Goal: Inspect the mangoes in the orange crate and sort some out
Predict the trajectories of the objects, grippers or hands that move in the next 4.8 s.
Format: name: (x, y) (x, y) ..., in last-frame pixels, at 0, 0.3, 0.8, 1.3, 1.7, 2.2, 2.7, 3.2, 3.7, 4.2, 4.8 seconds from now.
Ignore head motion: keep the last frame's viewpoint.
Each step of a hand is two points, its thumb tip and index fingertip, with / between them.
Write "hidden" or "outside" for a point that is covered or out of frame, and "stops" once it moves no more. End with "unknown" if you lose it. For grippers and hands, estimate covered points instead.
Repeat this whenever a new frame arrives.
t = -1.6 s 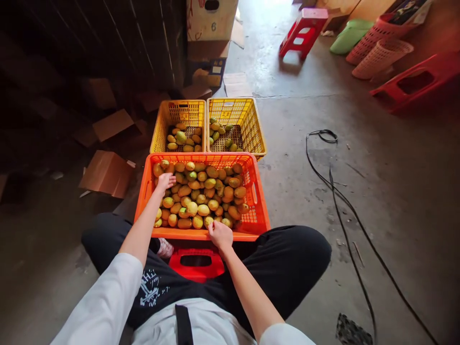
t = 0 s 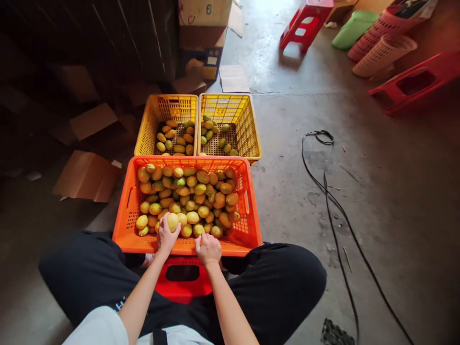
large yellow-green mango: (172, 222) (171, 226) (174, 228) (175, 230) (176, 228) (175, 227) (166, 224) (156, 219) (166, 226) (174, 228) (168, 226)
golden yellow mango: hidden hidden hidden hidden (208, 204) (199, 213) (215, 222) (211, 218) (205, 226) (197, 234) (201, 230)
right hand: (201, 237)/(200, 241) (203, 235)/(201, 239) (218, 207)/(219, 196) (218, 207)/(214, 197) (205, 207)/(205, 198) (204, 215)/(201, 203) (218, 226)/(219, 210) (213, 223)/(214, 202) (200, 222)/(202, 218) (199, 227)/(194, 223) (201, 222)/(199, 222)

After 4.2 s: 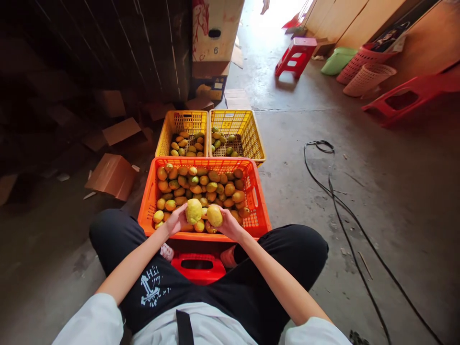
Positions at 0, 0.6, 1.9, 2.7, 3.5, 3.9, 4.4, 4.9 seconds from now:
large yellow-green mango: (193, 211) (188, 211) (183, 214) (185, 217) stops
left hand: (190, 202)/(193, 206) (187, 197)/(192, 201) (180, 204)/(189, 208) (188, 206)/(186, 208) (188, 205)/(186, 208) (184, 204)/(187, 206) (190, 205)/(187, 208) (183, 204)/(190, 208)

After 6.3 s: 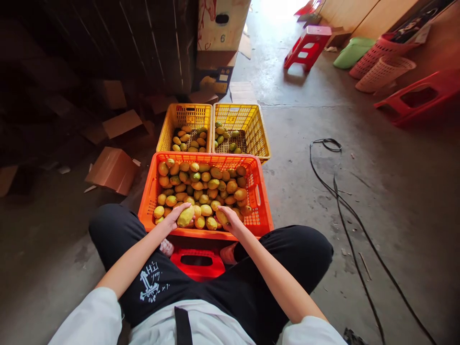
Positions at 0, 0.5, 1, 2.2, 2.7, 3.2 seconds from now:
left hand: (190, 204)/(192, 208) (182, 202)/(192, 206) (181, 198)/(192, 203) unknown

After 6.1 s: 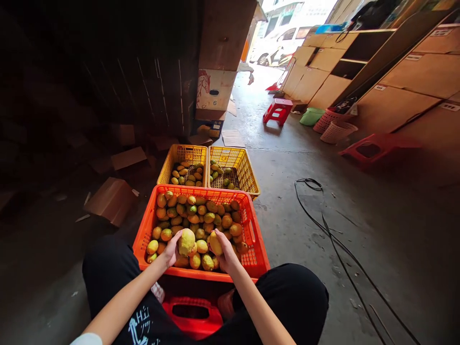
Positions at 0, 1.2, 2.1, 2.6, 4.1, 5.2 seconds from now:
left hand: (187, 227)/(190, 232) (184, 229)/(186, 235) (184, 230)/(182, 235) (187, 233)/(184, 236) (190, 237)/(185, 238) (190, 240)/(185, 240)
right hand: (214, 229)/(213, 232) (213, 232)/(213, 236) (212, 234)/(210, 236) (207, 238)/(211, 237) (208, 239)/(211, 241) (205, 241)/(209, 240)

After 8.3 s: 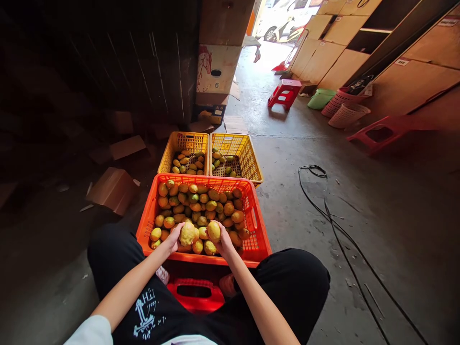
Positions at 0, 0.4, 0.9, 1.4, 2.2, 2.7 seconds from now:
right hand: (215, 221)/(212, 221) (215, 221)/(216, 223) (217, 222)/(214, 226) (214, 223)/(212, 222) (207, 227)/(209, 227) (212, 225)/(208, 226)

